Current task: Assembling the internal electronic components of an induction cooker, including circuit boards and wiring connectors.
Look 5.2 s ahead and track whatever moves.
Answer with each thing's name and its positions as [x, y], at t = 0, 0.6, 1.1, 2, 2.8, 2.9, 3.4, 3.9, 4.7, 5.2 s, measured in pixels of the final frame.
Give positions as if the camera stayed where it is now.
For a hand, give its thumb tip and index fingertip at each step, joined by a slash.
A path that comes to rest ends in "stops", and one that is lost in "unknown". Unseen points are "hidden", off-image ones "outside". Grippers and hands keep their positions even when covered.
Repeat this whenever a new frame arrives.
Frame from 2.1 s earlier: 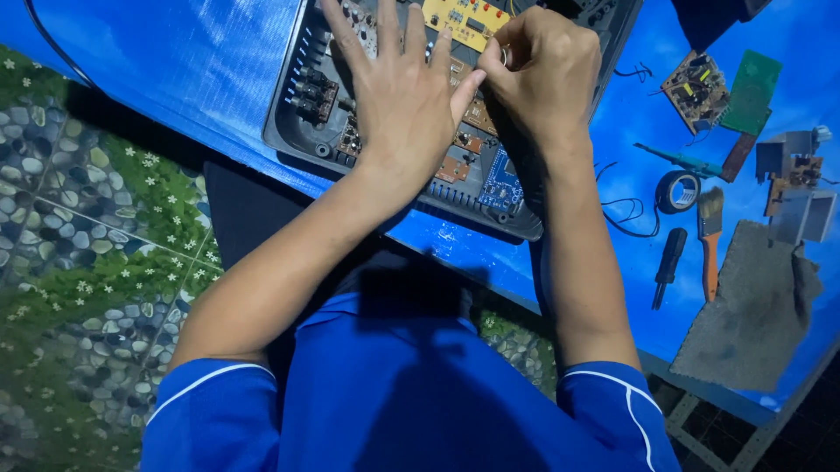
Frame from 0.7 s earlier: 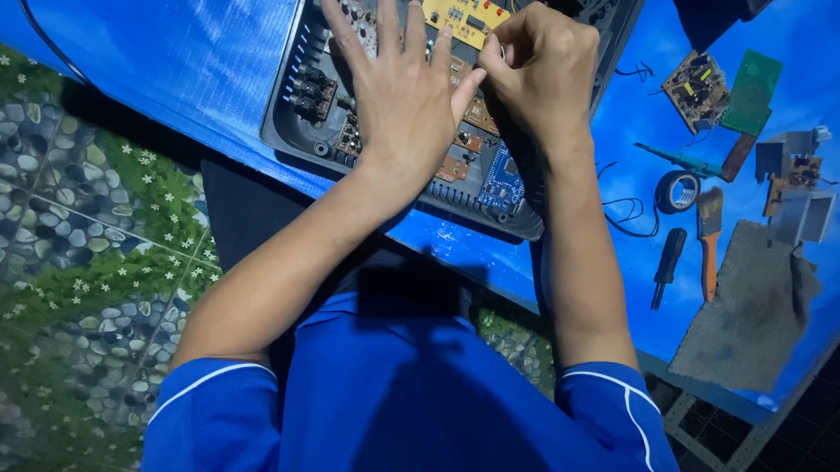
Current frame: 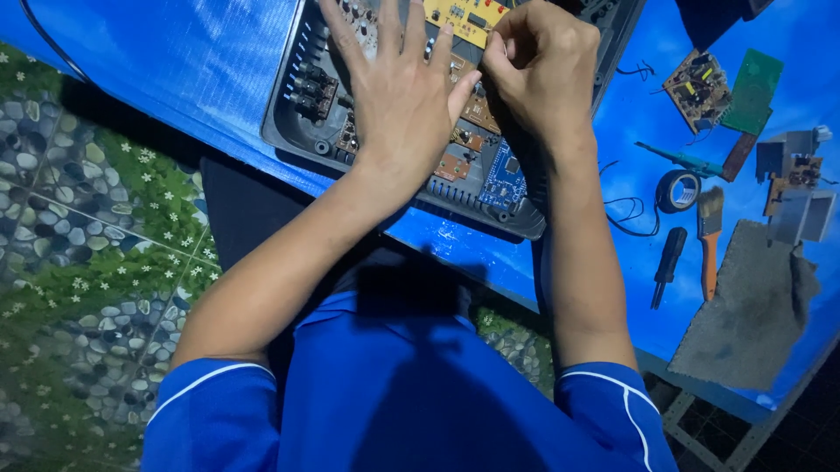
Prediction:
thin white connector wire: [505, 47] [501, 58] [497, 67] [493, 76] [501, 57] [502, 53] [501, 48] [504, 44] [506, 53] [507, 55]
left hand: [478, 66]/[443, 20] [442, 62]/[463, 6] [404, 63]/outside [292, 78]/[256, 25] [307, 89]/[275, 37] [307, 89]/[276, 37] [307, 90]/[277, 40] [364, 92]/[359, 44] [461, 149]/[438, 91] [459, 150]/[437, 93]
right hand: [492, 32]/[504, 35] [498, 19]/[502, 21] [515, 44]/[520, 40] [499, 49]/[506, 62] [491, 69]/[496, 65] [492, 65]/[499, 61] [490, 53]/[503, 57] [489, 52]/[499, 54] [487, 69]/[495, 68] [488, 69]/[497, 71]

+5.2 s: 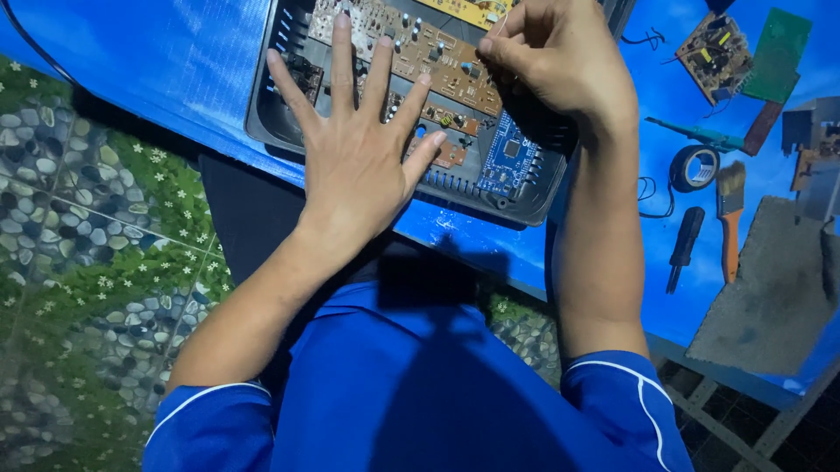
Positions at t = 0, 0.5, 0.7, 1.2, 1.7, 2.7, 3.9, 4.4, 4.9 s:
thin white connector wire: [501, 26] [500, 28] [501, 28] [501, 28] [501, 31] hidden [492, 44] stops
left hand: [451, 132]/[427, 73] [450, 132]/[426, 73] [450, 132]/[427, 72] [451, 131]/[426, 74] [451, 130]/[426, 76] [452, 127]/[426, 73] [452, 136]/[420, 64] [211, 155]/[206, 107] [93, 158]/[123, 141]
right hand: [482, 44]/[492, 45] [481, 45]/[489, 45] [479, 46]/[489, 44] [481, 43]/[489, 47] [480, 48]/[486, 46] [478, 47]/[484, 44] [492, 57]/[497, 40] [566, 19]/[590, 42] [555, 18]/[572, 0]

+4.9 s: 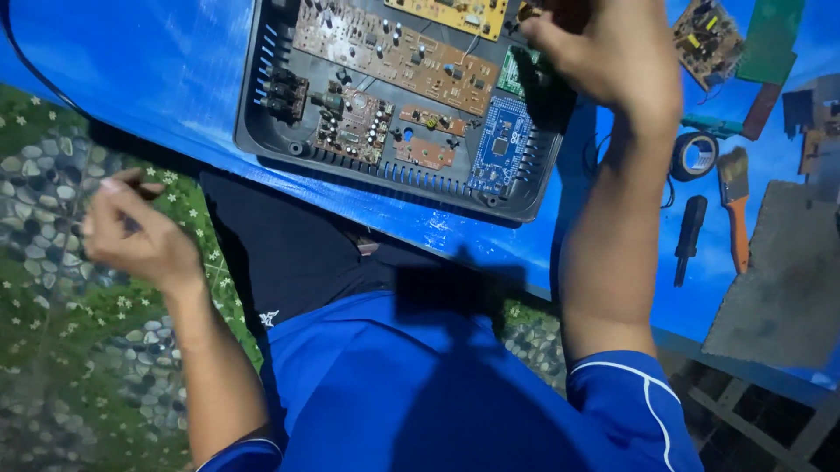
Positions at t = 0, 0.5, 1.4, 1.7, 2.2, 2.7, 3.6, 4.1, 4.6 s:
thin white connector wire: [471, 46] [471, 46] [471, 46] [470, 3] [470, 7] [469, 10] hidden hidden hidden
left hand: [110, 187]/[138, 170] [226, 167]/[218, 167] [225, 164]/[216, 162] [226, 163]/[211, 154] [229, 165]/[215, 155] stops
right hand: [534, 25]/[549, 7] [516, 2]/outside [496, 40]/outside [474, 76]/[490, 12] [477, 71]/[492, 10] [473, 75]/[491, 13] [476, 20]/[475, 1] [481, 25]/[475, 3] [479, 26]/outside

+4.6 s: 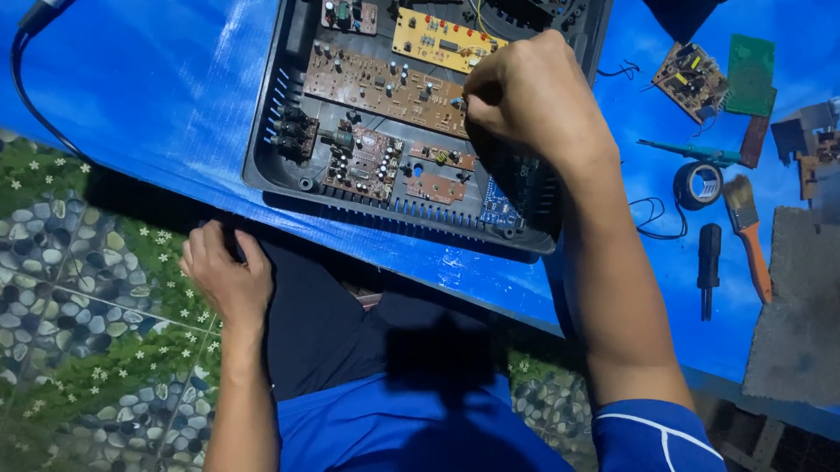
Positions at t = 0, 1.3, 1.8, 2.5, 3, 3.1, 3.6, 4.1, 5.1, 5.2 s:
thin white connector wire: hidden hidden [474, 88] [481, 67] [478, 68] [478, 66] hidden hidden [459, 113] [460, 112]
right hand: [481, 98]/[475, 74] [478, 95]/[467, 79] [498, 76]/[486, 50] [473, 66]/[475, 43] [474, 71]/[470, 56] [474, 72]/[471, 58] [471, 72]/[469, 64] [487, 66]/[487, 42] [456, 125]/[446, 99] [456, 124]/[444, 98]

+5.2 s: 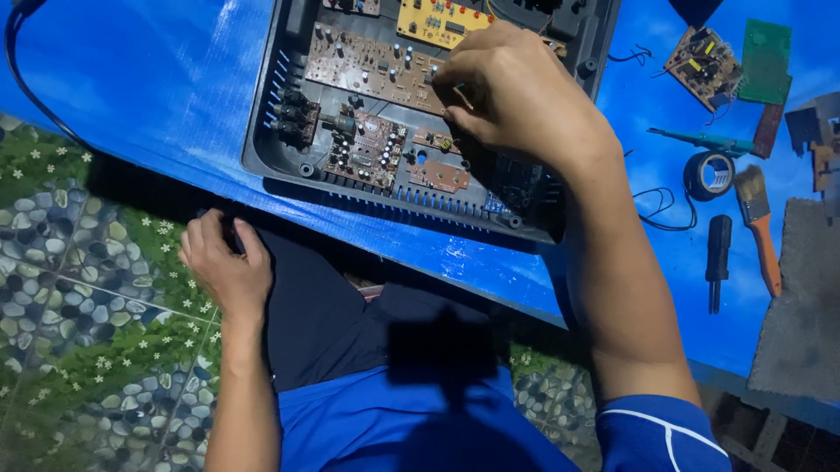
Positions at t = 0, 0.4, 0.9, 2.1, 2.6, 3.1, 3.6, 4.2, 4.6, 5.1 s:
thin white connector wire: [463, 96] [494, 42] stops
short black wire: [631, 56] [631, 56] [631, 56] [631, 56] [625, 24] outside outside [661, 3] [602, 41] outside
left hand: [239, 224]/[225, 213] [241, 223]/[227, 213] [240, 224]/[227, 215] [282, 226]/[274, 233] [296, 212]/[283, 223] [291, 215]/[279, 218] [289, 256]/[294, 237] [446, 238]/[428, 157] [446, 197]/[449, 148] [464, 242]/[470, 247]
right hand: [459, 109]/[447, 81] [528, 49]/[534, 12] [560, 32]/[580, 12] [692, 51]/[710, 6] [607, 36]/[621, 17] [608, 22]/outside outside [631, 79]/[632, 44] [582, 110]/[573, 72] outside

